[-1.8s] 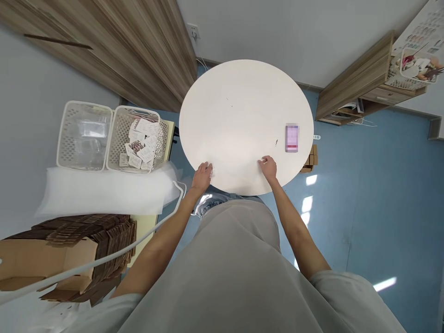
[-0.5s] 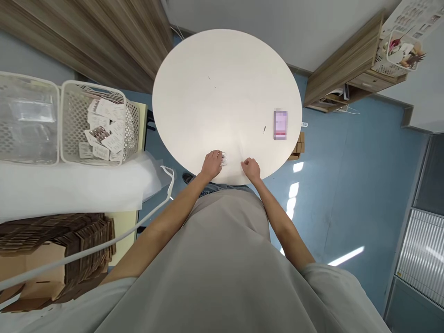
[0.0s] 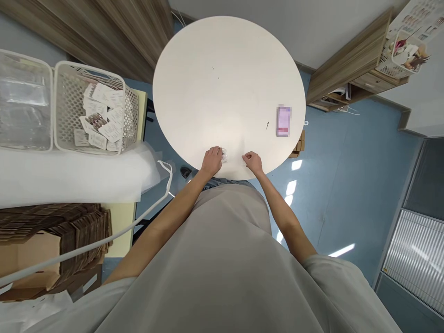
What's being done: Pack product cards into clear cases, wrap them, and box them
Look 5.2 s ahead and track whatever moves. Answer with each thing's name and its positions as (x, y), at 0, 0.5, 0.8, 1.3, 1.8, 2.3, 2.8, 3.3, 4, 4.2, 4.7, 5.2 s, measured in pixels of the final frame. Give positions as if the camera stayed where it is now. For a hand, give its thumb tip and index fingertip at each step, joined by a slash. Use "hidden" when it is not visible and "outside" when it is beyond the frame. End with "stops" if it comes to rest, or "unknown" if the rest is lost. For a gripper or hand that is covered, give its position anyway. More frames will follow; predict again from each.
white foam wrap sheet: (226, 141) (215, 138) (212, 137) (214, 136) (214, 136) (214, 137) (215, 138) (214, 134) (215, 129) (214, 129) (213, 127) (216, 145)
clear case with product card: (222, 155) (215, 156) (212, 158) (218, 157) (218, 157) (218, 157) hidden hidden hidden hidden hidden hidden
left hand: (220, 163)/(224, 149) (209, 156)/(211, 153) (212, 156)/(212, 157) (211, 158)/(211, 158) (210, 158)/(212, 157) (211, 157)/(214, 152) (216, 167)/(218, 153) (217, 163)/(218, 151) (212, 147)/(211, 151) (211, 146)/(209, 147) (212, 146)/(218, 138) (218, 165)/(219, 152)
right hand: (243, 156)/(244, 157) (218, 159)/(219, 161) (213, 162)/(214, 164) (227, 156)/(228, 155) (224, 157)/(226, 158) (224, 157)/(227, 157) (224, 156)/(227, 155) (231, 157)/(221, 150) (225, 147)/(225, 149) (225, 147)/(225, 146) (223, 150)/(216, 143) (224, 164)/(220, 156)

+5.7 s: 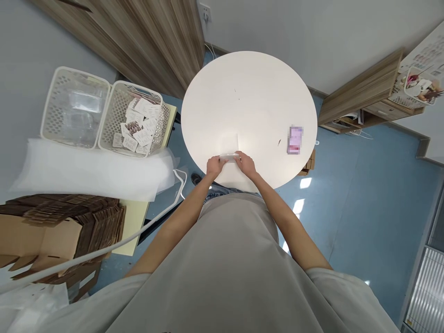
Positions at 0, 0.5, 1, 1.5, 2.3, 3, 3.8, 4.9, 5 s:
white foam wrap sheet: (229, 150) (231, 150) (231, 160) (228, 155) (229, 155) (203, 143) (202, 147) stops
left hand: (227, 160)/(224, 163) (226, 156)/(225, 147) (231, 174)/(233, 160) (228, 159)/(225, 162) (226, 162)/(221, 160) (199, 150)/(198, 147) (190, 175)/(191, 172) (75, 237)/(77, 231) (73, 239)/(77, 233)
right hand: (235, 157)/(234, 153) (236, 153)/(234, 148) (235, 173)/(231, 161) (235, 157)/(234, 155) (234, 161)/(236, 160) (206, 151)/(209, 151) (198, 163)/(201, 167) (101, 219)/(115, 216) (88, 227)/(98, 224)

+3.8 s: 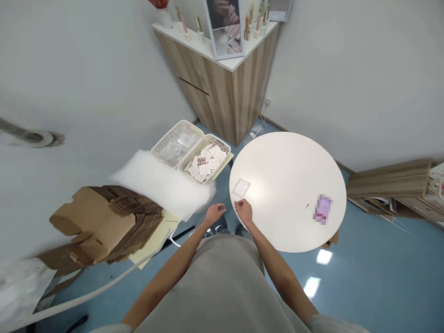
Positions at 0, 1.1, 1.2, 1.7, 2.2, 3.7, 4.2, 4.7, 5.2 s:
brown cardboard mailer box: (94, 225) (94, 225) (94, 225) (89, 224) (85, 224) (275, 197) stops
left hand: (226, 209)/(227, 206) (132, 231)/(134, 227) (129, 233)/(133, 228) unknown
right hand: (236, 202)/(237, 206) (160, 225)/(167, 225) (148, 227)/(153, 228) (141, 233)/(141, 224) (128, 232)/(134, 231) (290, 221)/(290, 216) (289, 210)/(295, 206) (280, 204)/(294, 196) (269, 221)/(283, 202)

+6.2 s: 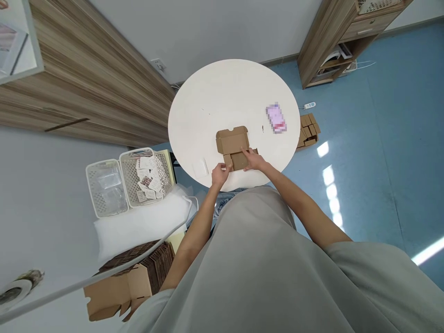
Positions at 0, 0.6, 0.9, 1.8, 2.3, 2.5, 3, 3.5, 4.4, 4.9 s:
white foam wrap sheet: (201, 167) (201, 167) (201, 167) (201, 167) (201, 167) (199, 166) (202, 166) (217, 169) (234, 162) (234, 160)
left hand: (229, 166)/(226, 165) (226, 168)/(227, 166) (227, 167)/(228, 165) (227, 167)/(228, 165) (227, 165)/(225, 166) (209, 167)/(201, 167) (206, 171)/(196, 170) (219, 175)/(211, 175) (232, 166)/(231, 162) (227, 160)/(225, 155)
right hand: (244, 172)/(240, 147) (245, 170)/(242, 147) (260, 156)/(261, 153) (250, 156)/(253, 158) (249, 156)/(253, 158) (250, 156)/(257, 160) (254, 159)/(257, 164) (234, 165)/(235, 161) (242, 162)/(242, 160) (242, 152)/(245, 151)

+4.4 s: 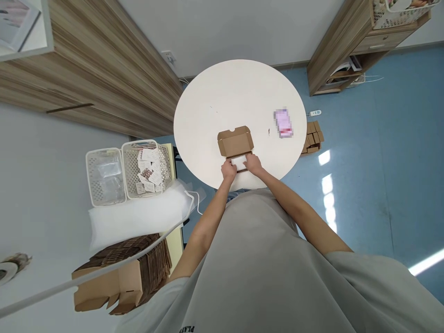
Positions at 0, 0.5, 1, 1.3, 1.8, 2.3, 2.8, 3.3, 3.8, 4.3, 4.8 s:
brown cardboard mailer box: (237, 149) (237, 149) (238, 150) (240, 151) (243, 161) (243, 165) (244, 166) (244, 165) (244, 163) (243, 165) (241, 161)
left hand: (235, 167)/(235, 162) (230, 159)/(229, 154) unknown
right hand: (245, 163)/(245, 161) (246, 153)/(249, 152) (246, 142)/(249, 135) (250, 142)/(252, 131) (260, 167)/(254, 161) (256, 176)/(257, 174) (259, 174)/(258, 178) (259, 173)/(257, 172) (259, 171)/(259, 166) (256, 166)/(253, 163) (255, 158)/(254, 152)

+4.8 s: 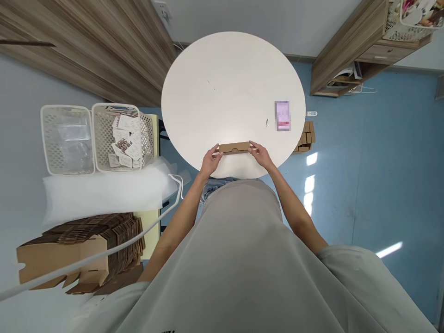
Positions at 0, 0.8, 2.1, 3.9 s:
brown cardboard mailer box: (234, 148) (235, 147) (254, 177) (317, 126)
left hand: (222, 152)/(219, 144) (222, 152)/(220, 147) (243, 181)/(240, 175) (310, 132)/(307, 130)
right hand: (248, 147)/(248, 141) (249, 146)/(248, 140) (263, 189)/(267, 186) (325, 130)/(325, 132)

